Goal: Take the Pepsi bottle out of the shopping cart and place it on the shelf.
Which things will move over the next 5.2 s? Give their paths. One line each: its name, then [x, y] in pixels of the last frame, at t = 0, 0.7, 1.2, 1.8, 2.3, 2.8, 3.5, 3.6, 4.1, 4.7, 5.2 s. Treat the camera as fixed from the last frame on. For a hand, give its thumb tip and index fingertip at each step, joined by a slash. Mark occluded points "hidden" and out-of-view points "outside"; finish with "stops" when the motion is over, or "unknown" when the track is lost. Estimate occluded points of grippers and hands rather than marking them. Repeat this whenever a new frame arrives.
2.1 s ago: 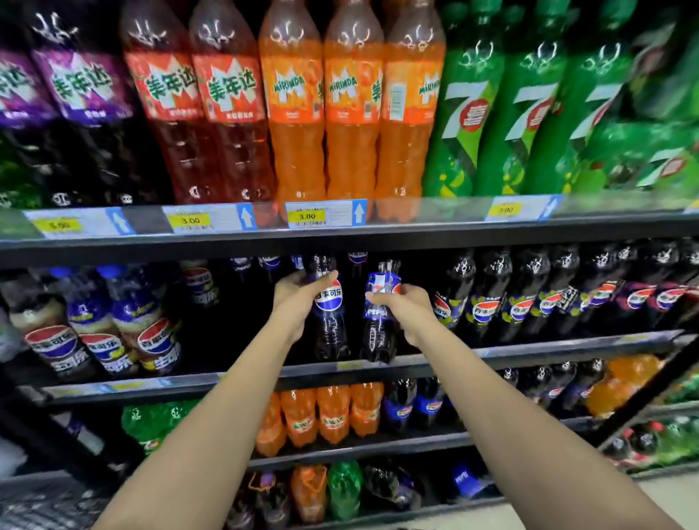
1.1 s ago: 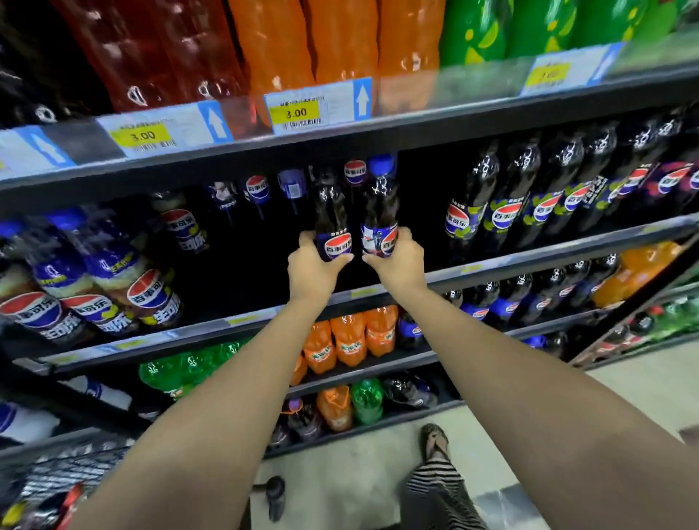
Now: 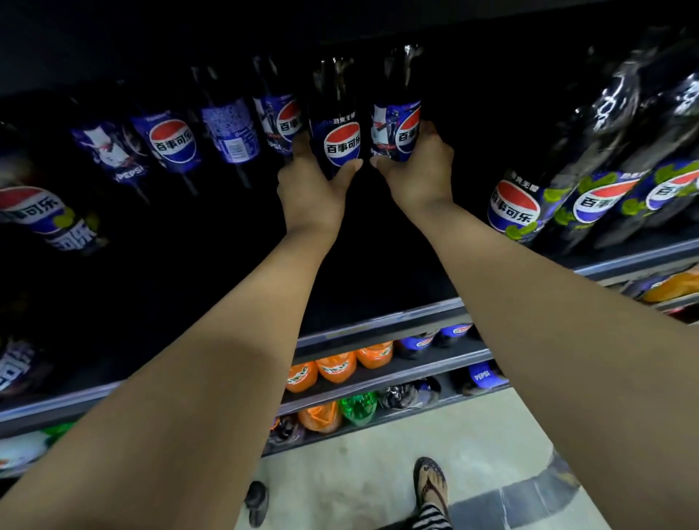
left hand: [356, 158]/[312, 133] [310, 234]/[256, 198] outside outside outside outside outside outside outside unknown
right hand: [376, 156]/[404, 130] [346, 243]/[385, 202] outside/[115, 528] outside outside outside outside outside outside unknown

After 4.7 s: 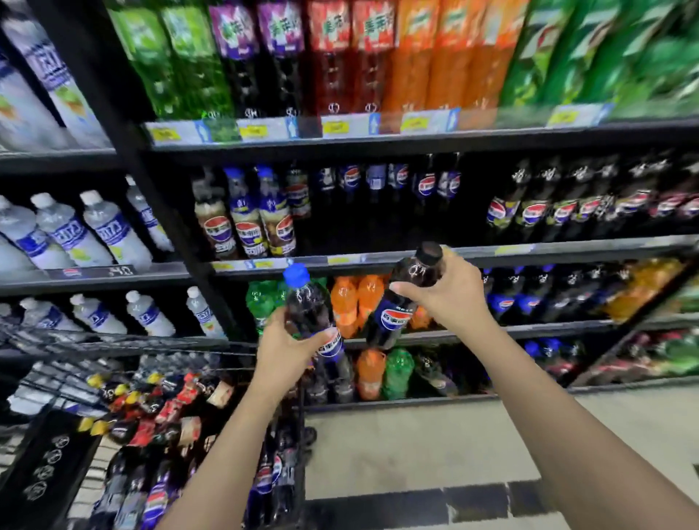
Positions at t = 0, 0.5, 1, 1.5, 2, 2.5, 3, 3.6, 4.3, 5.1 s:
blue-capped Pepsi bottle: [320, 333] [349, 232] [350, 202] [361, 207] [359, 215] [368, 198] [376, 186] stops
black-capped Pepsi bottle: [399, 303] [415, 229] [399, 202] [391, 209] [392, 215] [396, 199] [401, 186] stops
left hand: [336, 333]/[309, 315] [365, 237]/[336, 216] [366, 208]/[344, 191] [372, 212]/[353, 200] [372, 233]/[346, 220] [377, 213]/[358, 205] [382, 197]/[366, 187] [381, 193]/[367, 187] [306, 308]/[283, 293] [175, 459]/[150, 451]
right hand: [391, 284]/[413, 261] [402, 220]/[421, 194] [385, 194]/[404, 174] [377, 193]/[394, 178] [378, 230]/[400, 217] [387, 211]/[403, 204] [391, 196]/[408, 187] [387, 199]/[405, 192] [330, 314]/[353, 293] [225, 451]/[254, 430]

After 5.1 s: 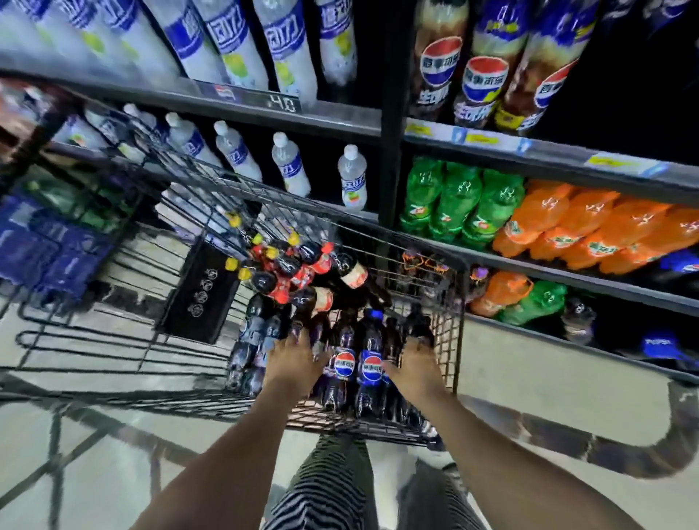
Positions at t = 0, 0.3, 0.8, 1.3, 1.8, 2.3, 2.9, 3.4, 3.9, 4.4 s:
black-capped Pepsi bottle: [343, 363] [343, 363] [342, 358] [335, 344] [396, 297] [653, 286] outside [689, 54] [666, 75] [639, 47]
blue-capped Pepsi bottle: [371, 365] [371, 365] [371, 360] [375, 349] [480, 308] outside outside outside outside outside
left hand: [331, 346]/[301, 323] [338, 348]/[313, 336] [351, 360]/[332, 362] [345, 349]/[336, 348] [413, 305]/[386, 290] [680, 301]/[632, 286] outside/[690, 89] outside/[667, 36] [682, 109]/[644, 61] [637, 75]/[604, 56]
right hand: [383, 357]/[409, 343] [363, 364]/[383, 367] [353, 370]/[370, 374] [356, 357]/[367, 355] [456, 320]/[474, 315] outside outside outside [690, 118]/outside [667, 87]/[698, 75]

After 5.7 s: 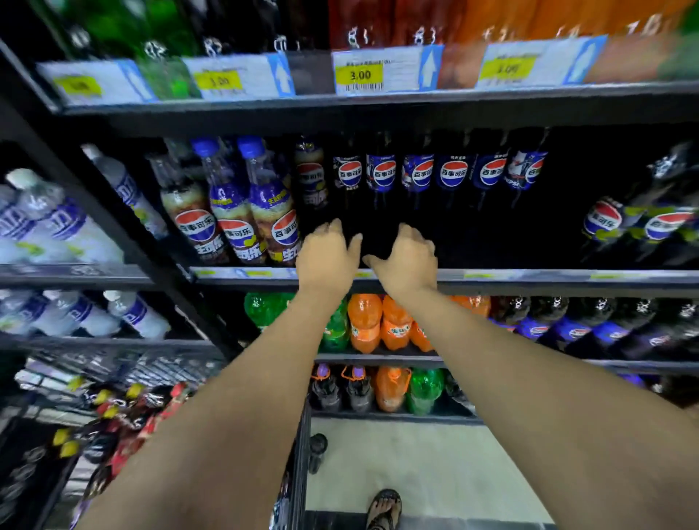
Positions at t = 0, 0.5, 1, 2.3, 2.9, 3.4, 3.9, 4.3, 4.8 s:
black-capped Pepsi bottle: hidden hidden outside [222, 515] [160, 482] [211, 402] [398, 292] [397, 209] [382, 201]
black-capped Pepsi bottle: hidden hidden [245, 525] [255, 509] [226, 466] [339, 388] [495, 300] [487, 229] [470, 201]
left hand: [357, 235]/[336, 227] [229, 476]/[195, 422] outside [240, 469]/[223, 453] [161, 417]/[162, 404] [238, 351]/[214, 333] [415, 224]/[350, 196] [411, 174]/[347, 150] [398, 176]/[348, 160]
right hand: [364, 257]/[398, 233] [283, 486]/[336, 421] outside/[237, 523] outside [204, 488]/[236, 487] [324, 426]/[329, 416] [477, 326]/[467, 312] [468, 253]/[460, 244] [451, 227]/[453, 214]

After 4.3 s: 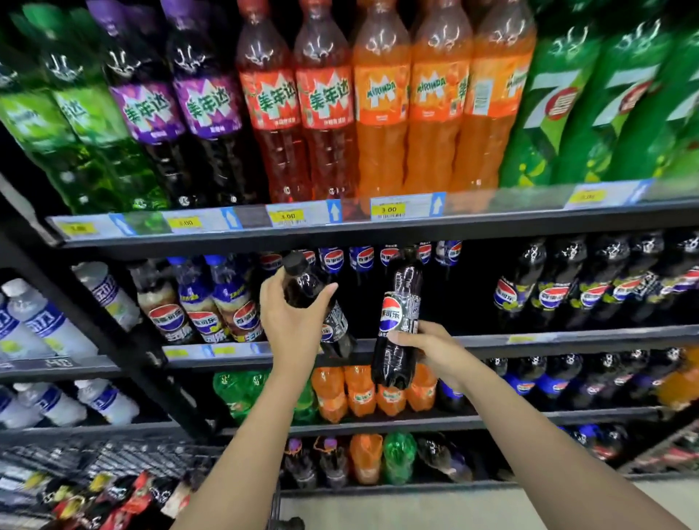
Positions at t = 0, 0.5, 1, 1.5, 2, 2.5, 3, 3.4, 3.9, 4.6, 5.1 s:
black-capped Pepsi bottle: [322, 309] [318, 299] [324, 295] [327, 301] [380, 286] [418, 267] [424, 265] stops
black-capped Pepsi bottle: [399, 317] [394, 290] [388, 296] [387, 296] [445, 285] [461, 271] [458, 264] [456, 266] [455, 272] stops
left hand: [332, 281]/[285, 262] [330, 275]/[291, 263] [346, 273]/[308, 257] [343, 316]/[311, 294] [396, 297]/[365, 284] [432, 276]/[400, 264] [436, 272]/[405, 260] [431, 282]/[409, 263] [393, 357]/[364, 331] outside outside
right hand: [387, 337]/[384, 328] [382, 310]/[384, 298] [379, 327]/[384, 301] [360, 308]/[400, 299] [429, 300]/[453, 286] [446, 285]/[468, 271] [443, 280]/[460, 261] [442, 283]/[457, 266] [428, 363]/[441, 339] outside outside

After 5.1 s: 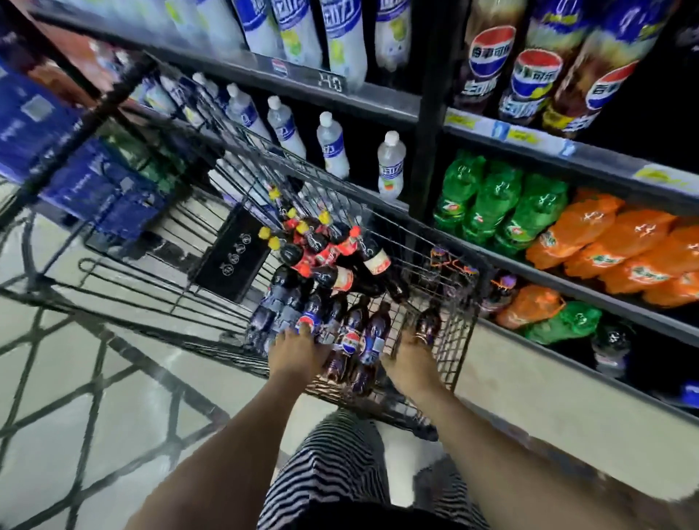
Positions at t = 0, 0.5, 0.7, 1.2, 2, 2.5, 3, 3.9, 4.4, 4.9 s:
blue-capped Pepsi bottle: [310, 318] [310, 318] [310, 318] [310, 320] [321, 314] [496, 283] outside outside outside outside
black-capped Pepsi bottle: [374, 344] [374, 344] [374, 344] [369, 343] [415, 311] [640, 319] outside outside outside outside
left hand: [332, 341]/[300, 322] [319, 329]/[294, 320] [321, 332]/[294, 325] [319, 335]/[294, 324] [342, 320]/[320, 331] [526, 303]/[499, 312] outside outside outside outside
right hand: [381, 351]/[405, 335] [359, 341]/[377, 358] [353, 347]/[381, 352] [348, 349]/[365, 353] [403, 330]/[411, 321] [611, 335]/[608, 322] outside outside outside outside

